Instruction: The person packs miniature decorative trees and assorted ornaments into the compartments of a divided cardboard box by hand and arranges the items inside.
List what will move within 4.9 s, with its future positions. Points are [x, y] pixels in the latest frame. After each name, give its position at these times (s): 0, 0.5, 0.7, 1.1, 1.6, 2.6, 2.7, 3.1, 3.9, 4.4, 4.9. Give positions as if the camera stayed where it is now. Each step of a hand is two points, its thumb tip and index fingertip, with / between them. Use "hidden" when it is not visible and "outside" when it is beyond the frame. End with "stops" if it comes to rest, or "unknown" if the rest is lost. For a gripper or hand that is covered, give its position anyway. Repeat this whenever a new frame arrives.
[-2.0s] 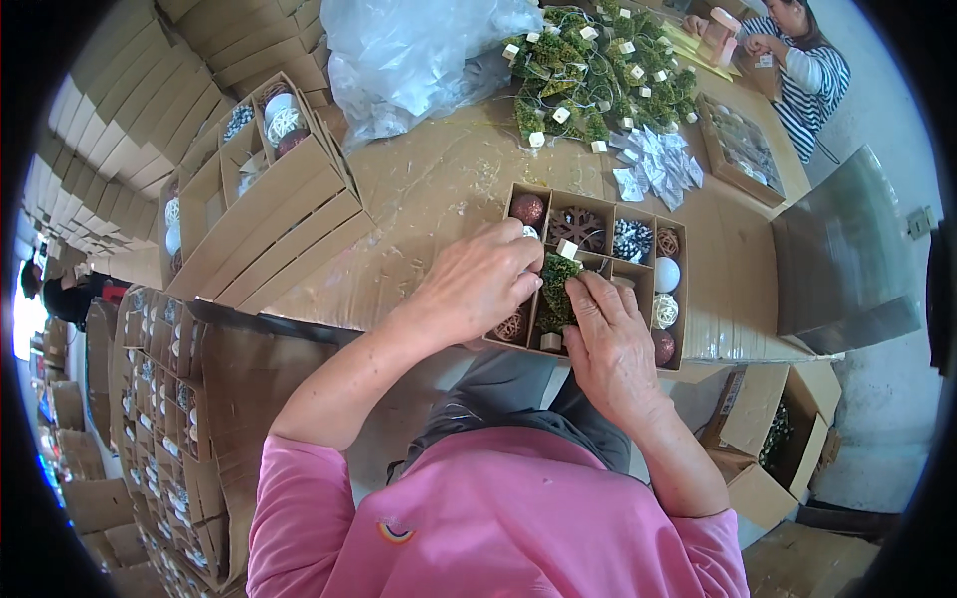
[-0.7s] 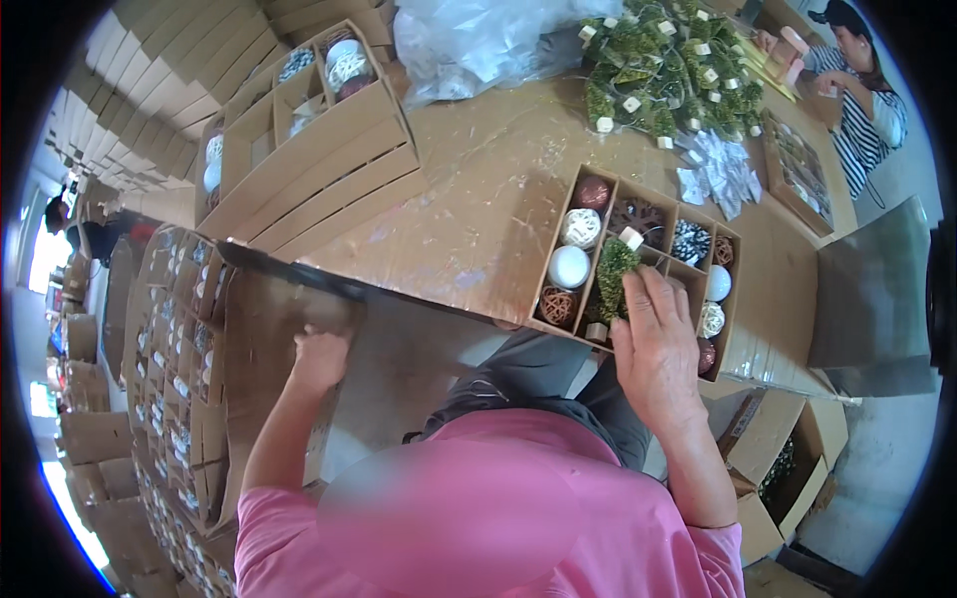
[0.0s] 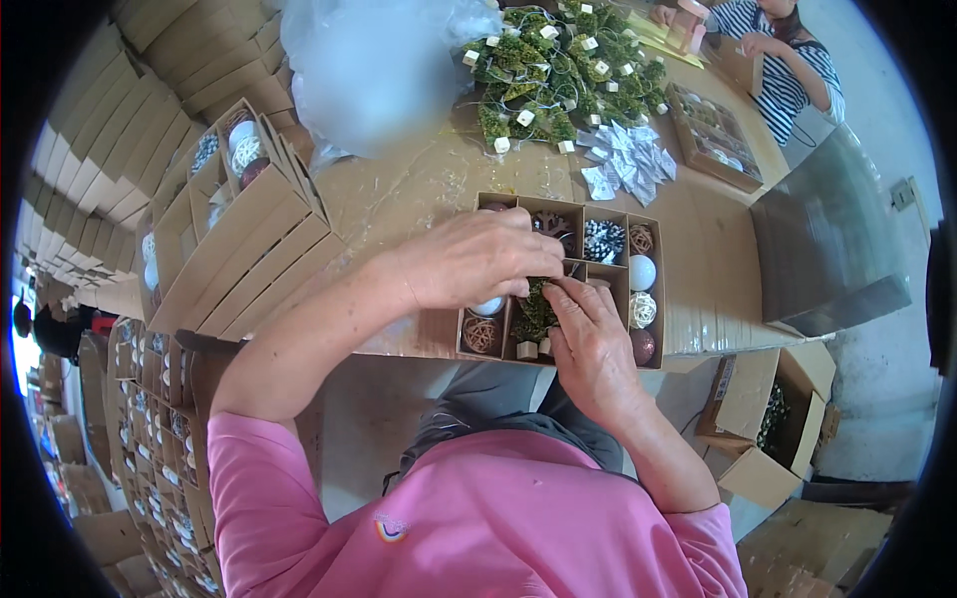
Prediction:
small white packet: hidden hidden hidden hidden hidden [582, 190] [582, 190] [566, 189] [559, 310] [564, 305] [573, 297]
left hand: [521, 297]/[555, 271] [523, 304]/[530, 277] [523, 299]/[528, 274] [514, 281]/[544, 271] [514, 304]/[538, 284] [498, 383]/[523, 290] [495, 382]/[522, 290] [490, 399]/[539, 321] [508, 390]/[535, 296] [493, 386]/[534, 302] [494, 384]/[530, 316]
right hand: [561, 332]/[556, 286] [546, 332]/[551, 291] [548, 332]/[554, 291] [559, 330]/[559, 290] [535, 344]/[543, 307] [544, 337]/[550, 312] [595, 235]/[597, 228] [575, 188]/[564, 173] [563, 301]/[560, 302] [565, 330]/[561, 317] [879, 312]/[877, 279]

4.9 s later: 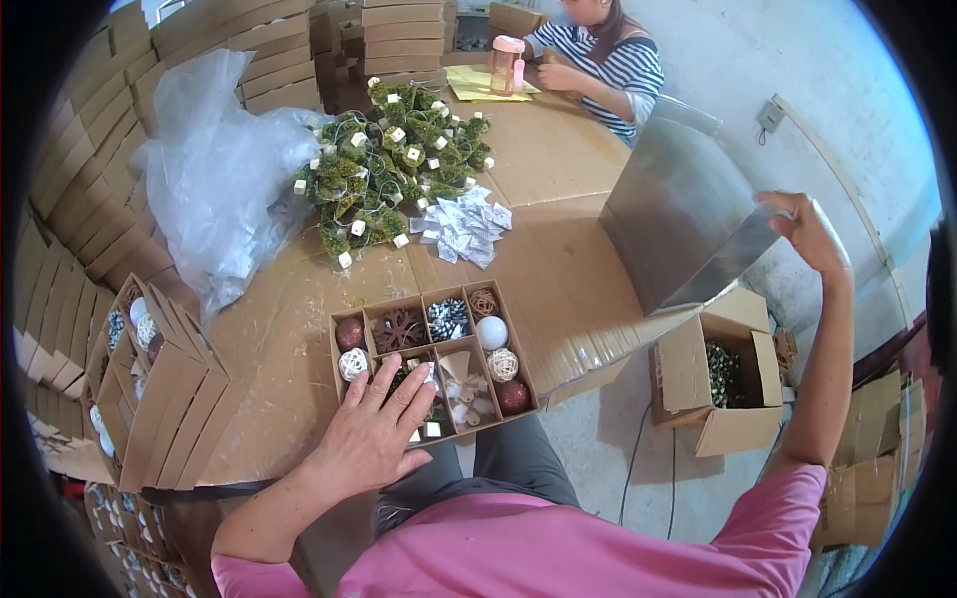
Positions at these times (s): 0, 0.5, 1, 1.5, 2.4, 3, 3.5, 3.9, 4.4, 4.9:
clear plastic lid: hidden [695, 198] [731, 180] [650, 179] [419, 356] [425, 347] [402, 360] [400, 369] [398, 376] [421, 379]
left hand: [424, 459]/[427, 390] [409, 453]/[411, 388] [405, 449]/[406, 384] [397, 422]/[362, 330] [362, 337]/[334, 300] [365, 306]/[345, 277] [383, 310]/[358, 276] [370, 319]/[365, 299] [453, 426]/[429, 350] [443, 422]/[424, 349]
right hand: [774, 224]/[759, 197] [751, 216]/[753, 215] [773, 159]/[777, 179] [837, 129]/[804, 109] [506, 299]/[518, 308] [491, 270]/[492, 285] [491, 270]/[502, 268] [475, 273]/[489, 271] [483, 296]/[496, 253] [508, 321]/[524, 322]

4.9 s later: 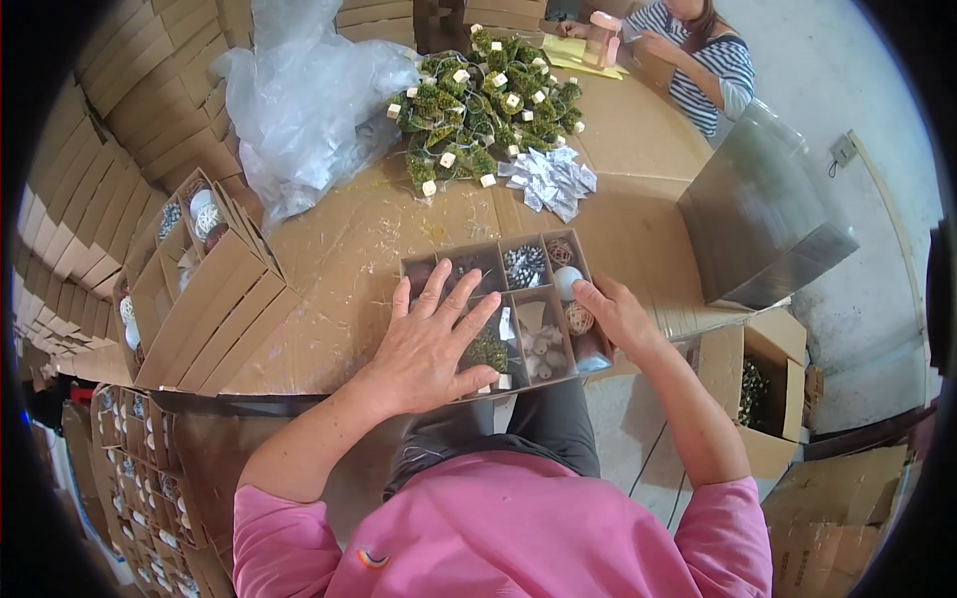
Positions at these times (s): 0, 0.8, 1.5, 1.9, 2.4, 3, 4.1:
divided cardboard ornament box: [505, 314] [571, 175] [640, 132] stops
divided cardboard ornament box: [176, 262] [176, 262] [176, 262] [186, 257] [483, 293] [502, 291] [502, 291]
clear plastic lid: [505, 314] [573, 165] [640, 125] stops
left hand: [491, 374]/[490, 296] [424, 348]/[416, 287] [422, 337]/[415, 307] [225, 310]/[217, 279] [470, 373]/[489, 354] [459, 388]/[473, 364] [448, 386]/[433, 339]
right hand: [575, 287]/[587, 293] [637, 195]/[619, 194] [673, 158]/[662, 176] [658, 188]/[650, 193] [625, 248]/[615, 251] [673, 259]/[662, 259] [459, 119]/[465, 104]

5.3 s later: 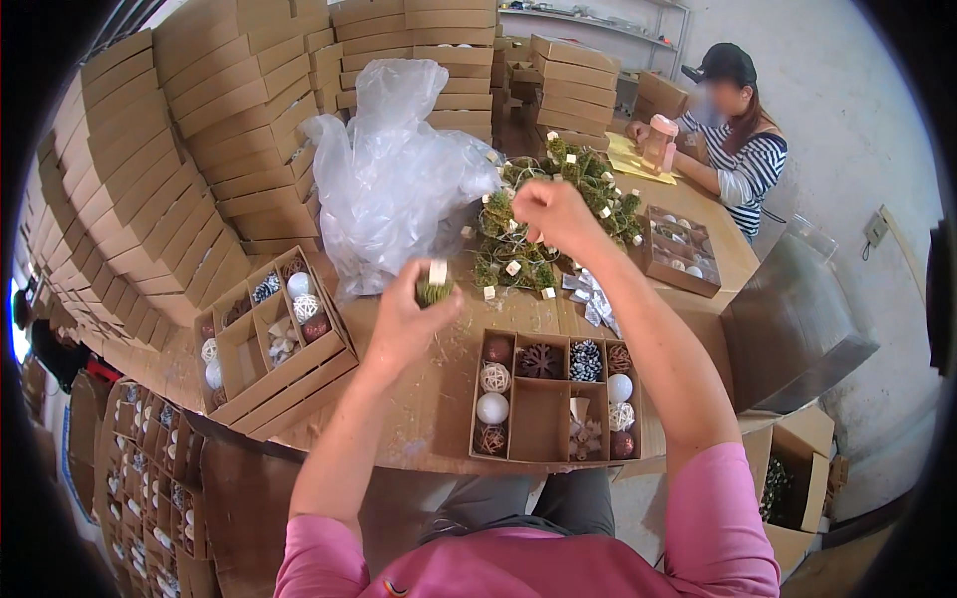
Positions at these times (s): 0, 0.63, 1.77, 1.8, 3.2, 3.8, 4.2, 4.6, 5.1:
bunch of miniature green trees: [434, 287] [432, 310] [408, 228] [405, 224] [467, 283] [526, 367] [532, 399] [537, 429] [537, 429]
left hand: [458, 297]/[448, 278] [455, 312]/[448, 297] [410, 208]/[406, 202] [400, 205]/[397, 199] [484, 270]/[457, 244] [505, 325]/[526, 308] [503, 446]/[533, 411] [524, 472]/[538, 418] [449, 309]/[458, 286]
right hand: [517, 208]/[517, 215] [537, 172]/[533, 178] [515, 269]/[521, 254] [520, 269]/[529, 259] [479, 333]/[480, 349] [535, 334]/[538, 306] [533, 460]/[535, 452] [556, 327]/[556, 328] [502, 311]/[482, 290]

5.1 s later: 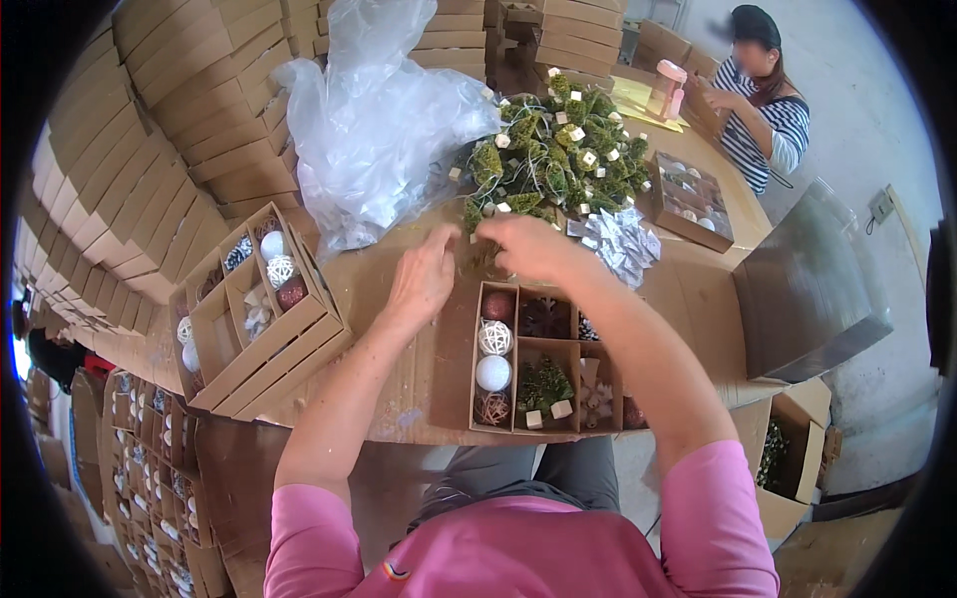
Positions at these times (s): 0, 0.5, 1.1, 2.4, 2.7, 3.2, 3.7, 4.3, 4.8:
bunch of miniature green trees: [478, 251] [443, 206] [412, 182] [473, 166] [471, 161] [522, 266] [529, 363] [527, 371] [511, 378]
left hand: [446, 256]/[455, 231] [455, 210]/[456, 203] [402, 160]/[435, 156] [472, 132]/[494, 136] [473, 147]/[477, 138] [515, 257]/[513, 226] [511, 343]/[507, 332] [494, 348]/[495, 339] [481, 386]/[507, 365]
right hand: [502, 258]/[481, 236] [552, 199]/[546, 199] [498, 194]/[491, 180] [467, 118]/[481, 121] [477, 205]/[463, 208] [536, 240]/[531, 249] [523, 349]/[529, 347] [525, 351]/[527, 320] [654, 310]/[647, 294]

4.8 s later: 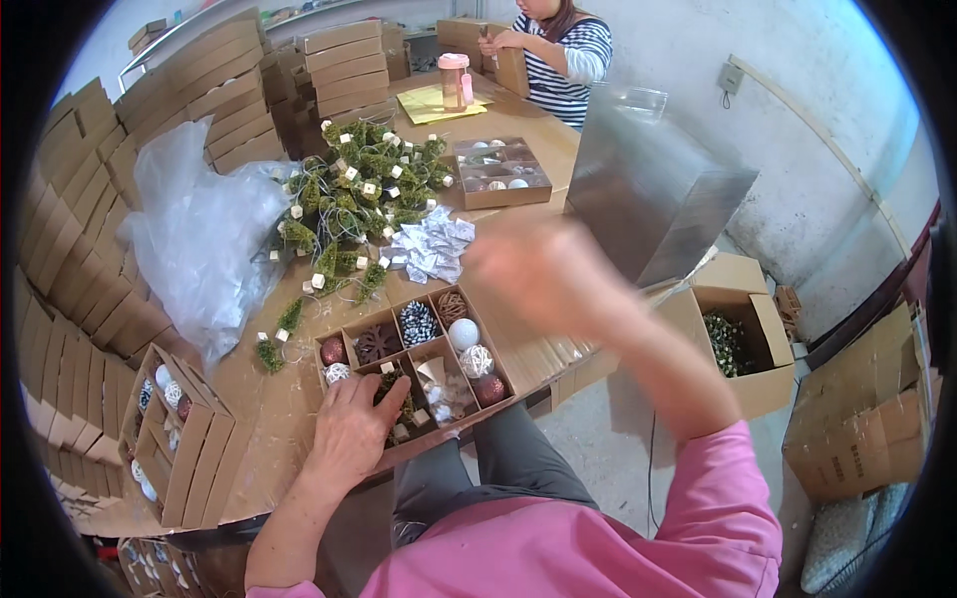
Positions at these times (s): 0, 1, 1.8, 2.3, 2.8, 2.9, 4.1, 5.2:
bunch of miniature green trees: [392, 392] [414, 390] [418, 378] [421, 373] [425, 382] [414, 389] [404, 383] [404, 383]
small white packet: hidden [443, 245] [435, 346] [439, 361] [419, 370] stops
left hand: [391, 412]/[402, 383] [414, 417]/[421, 378] [431, 413]/[430, 374] [434, 411]/[428, 375] [428, 414]/[427, 366] [417, 417]/[418, 375] [406, 414]/[409, 375] unknown
right hand: [495, 269]/[483, 259] [459, 245]/[457, 238] [451, 318]/[447, 321] [459, 341]/[450, 340] [441, 355]/[426, 354] [456, 336]/[436, 329] [735, 166]/[739, 162] [702, 163]/[722, 181]

